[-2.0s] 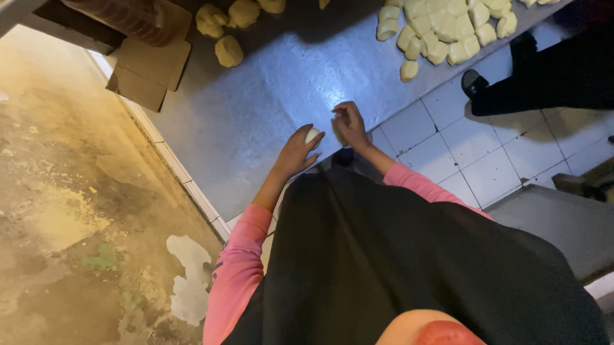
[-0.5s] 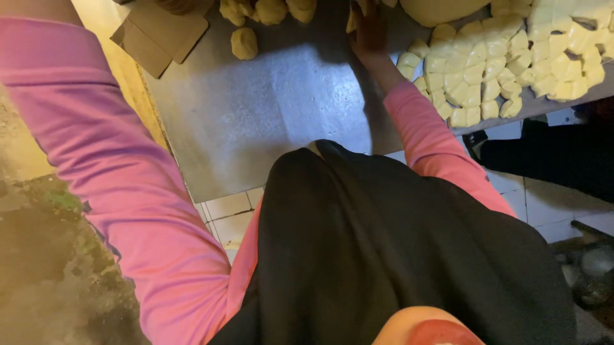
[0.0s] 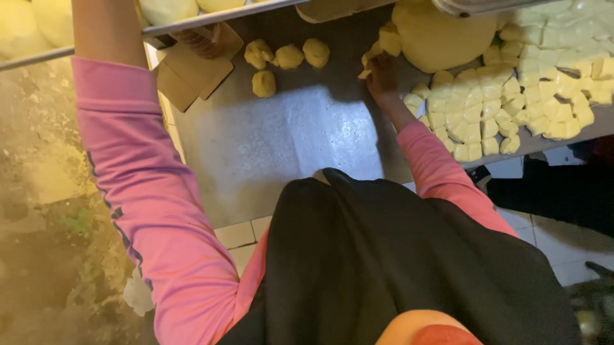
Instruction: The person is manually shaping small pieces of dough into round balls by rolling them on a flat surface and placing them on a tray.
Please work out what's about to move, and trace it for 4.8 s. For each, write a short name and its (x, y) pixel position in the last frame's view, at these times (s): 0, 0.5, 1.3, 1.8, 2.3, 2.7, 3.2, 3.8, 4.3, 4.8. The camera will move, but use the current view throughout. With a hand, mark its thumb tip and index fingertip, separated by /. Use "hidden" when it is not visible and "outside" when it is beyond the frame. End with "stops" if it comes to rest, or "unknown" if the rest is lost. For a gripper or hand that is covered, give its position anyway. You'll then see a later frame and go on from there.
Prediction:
small dough piece: (369, 62) (387, 104) (322, 168) (355, 136) (403, 140) (359, 133) (337, 167) (381, 169) (372, 198) (369, 165)
right hand: (370, 76)/(369, 60) (393, 112)/(394, 107) (322, 196)/(321, 165) (391, 155)/(390, 144) (413, 136)/(405, 131) (375, 135)/(377, 126) (338, 155)/(335, 157) (380, 150)/(380, 146) (369, 190)/(369, 189) (366, 162)/(366, 158)

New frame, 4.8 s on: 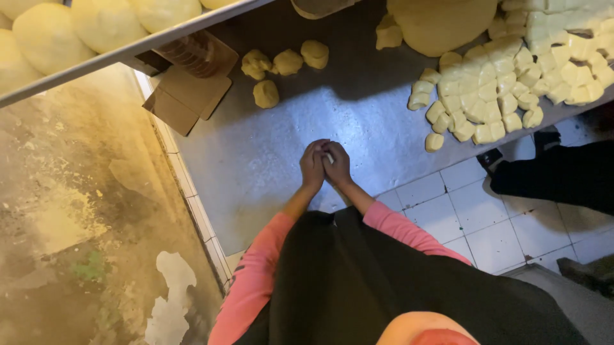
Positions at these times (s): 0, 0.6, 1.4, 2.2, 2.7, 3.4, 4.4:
small dough piece: (326, 157) (348, 148) (332, 149) (312, 161) (338, 165) (340, 165) (328, 176)
left hand: (318, 147)/(328, 141) (337, 133)/(347, 129) (321, 138)/(333, 134) (299, 157)/(308, 147) (328, 155)/(338, 150) (331, 156)/(340, 150) (328, 190)/(336, 174)
right hand: (325, 154)/(325, 150) (345, 142)/(346, 140) (332, 148)/(330, 143) (305, 158)/(309, 153) (337, 160)/(337, 156) (339, 161)/(342, 157) (358, 86)/(358, 77)

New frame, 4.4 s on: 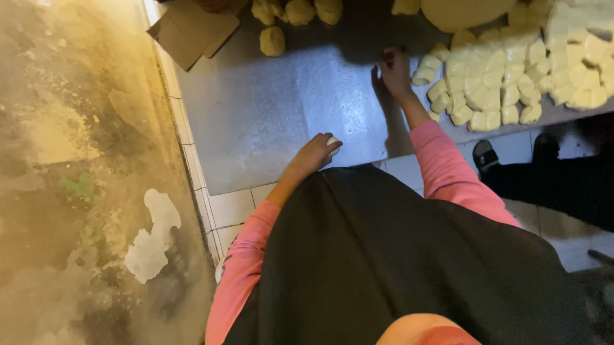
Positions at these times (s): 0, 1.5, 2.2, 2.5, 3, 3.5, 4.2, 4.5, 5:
small dough piece: (405, 7) (449, 56) (391, 142) (410, 129) (452, 128) (418, 146) (340, 135) (346, 113) (357, 114)
right hand: (383, 59)/(386, 49) (454, 65)/(457, 53) (386, 158)/(384, 142) (395, 168)/(400, 135) (461, 140)/(455, 124) (413, 136)/(407, 120) (345, 139)/(342, 124) (347, 121)/(362, 105) (356, 121)/(358, 107)

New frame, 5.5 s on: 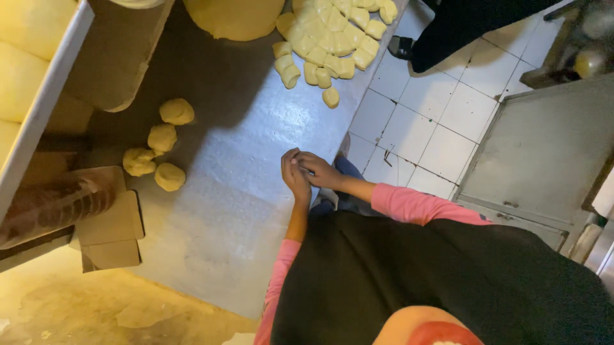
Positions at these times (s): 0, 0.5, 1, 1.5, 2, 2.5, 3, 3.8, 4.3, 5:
small dough piece: (303, 168) (261, 155) (304, 155) (294, 188) (284, 159) (316, 171) (286, 179) (292, 180) (290, 139) (295, 143)
left hand: (291, 159)/(296, 151) (250, 148)/(256, 137) (294, 146)/(300, 138) (280, 187)/(285, 172) (268, 159)/(273, 147) (304, 169)/(305, 161) (276, 186)/(274, 172) (284, 185)/(280, 173) (274, 141)/(274, 131) (282, 138)/(283, 127)
right hand: (298, 172)/(293, 165) (262, 152)/(258, 149) (300, 156)/(298, 147) (291, 190)/(285, 183) (284, 153)/(281, 151) (310, 170)/(308, 164) (280, 181)/(280, 176) (286, 183)/(285, 174) (285, 141)/(286, 135) (289, 142)/(289, 138)

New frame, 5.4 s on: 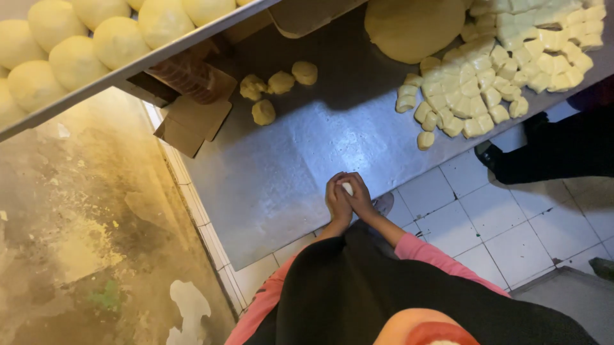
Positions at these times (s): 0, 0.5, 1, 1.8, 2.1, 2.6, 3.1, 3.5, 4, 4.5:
small dough piece: (346, 189) (338, 176) (355, 179) (184, 128) hidden hidden hidden hidden hidden hidden
rough dough lump: (304, 73) (304, 73) (304, 73) (304, 73) (304, 73) (285, 65) (327, 98) (387, 129) (345, 167) (363, 160)
left hand: (337, 182)/(342, 173) (328, 174)/(333, 164) (360, 179)/(355, 163) (195, 140)/(225, 106) (132, 156)/(145, 117) (84, 134)/(57, 107) unknown
right hand: (340, 186)/(340, 181) (331, 172)/(337, 169) (370, 163)/(373, 156) (387, 119)/(385, 118) (359, 98)/(356, 96) (292, 77)/(285, 49) (331, 93)/(333, 81) (381, 143)/(392, 121) (340, 164)/(339, 162) (358, 160)/(362, 147)

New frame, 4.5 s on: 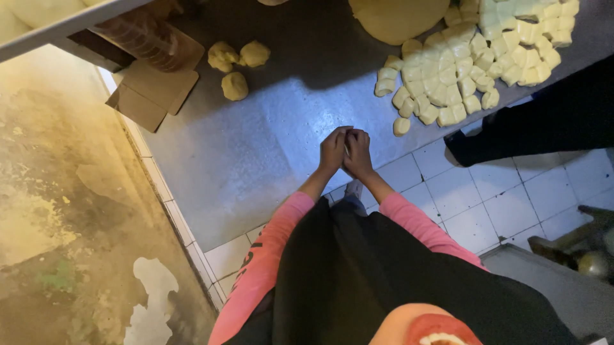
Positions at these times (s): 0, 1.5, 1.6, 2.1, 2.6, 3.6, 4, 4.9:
rough dough lump: (347, 147) (363, 153) (366, 138) (337, 163) (349, 135) (324, 174) (323, 128) (311, 152)
left hand: (344, 133)/(351, 133) (341, 155)/(346, 145) (347, 137)/(352, 131) (313, 159)/(322, 150) (325, 129)/(333, 123) (320, 173)/(325, 164) (319, 121)/(328, 117) (308, 133)/(316, 128)
right hand: (341, 146)/(345, 134) (347, 162)/(345, 153) (349, 145)/(350, 137) (318, 167)/(318, 161) (331, 138)/(332, 134) (321, 178)/(321, 172) (326, 127)/(327, 124) (314, 141)/(315, 137)

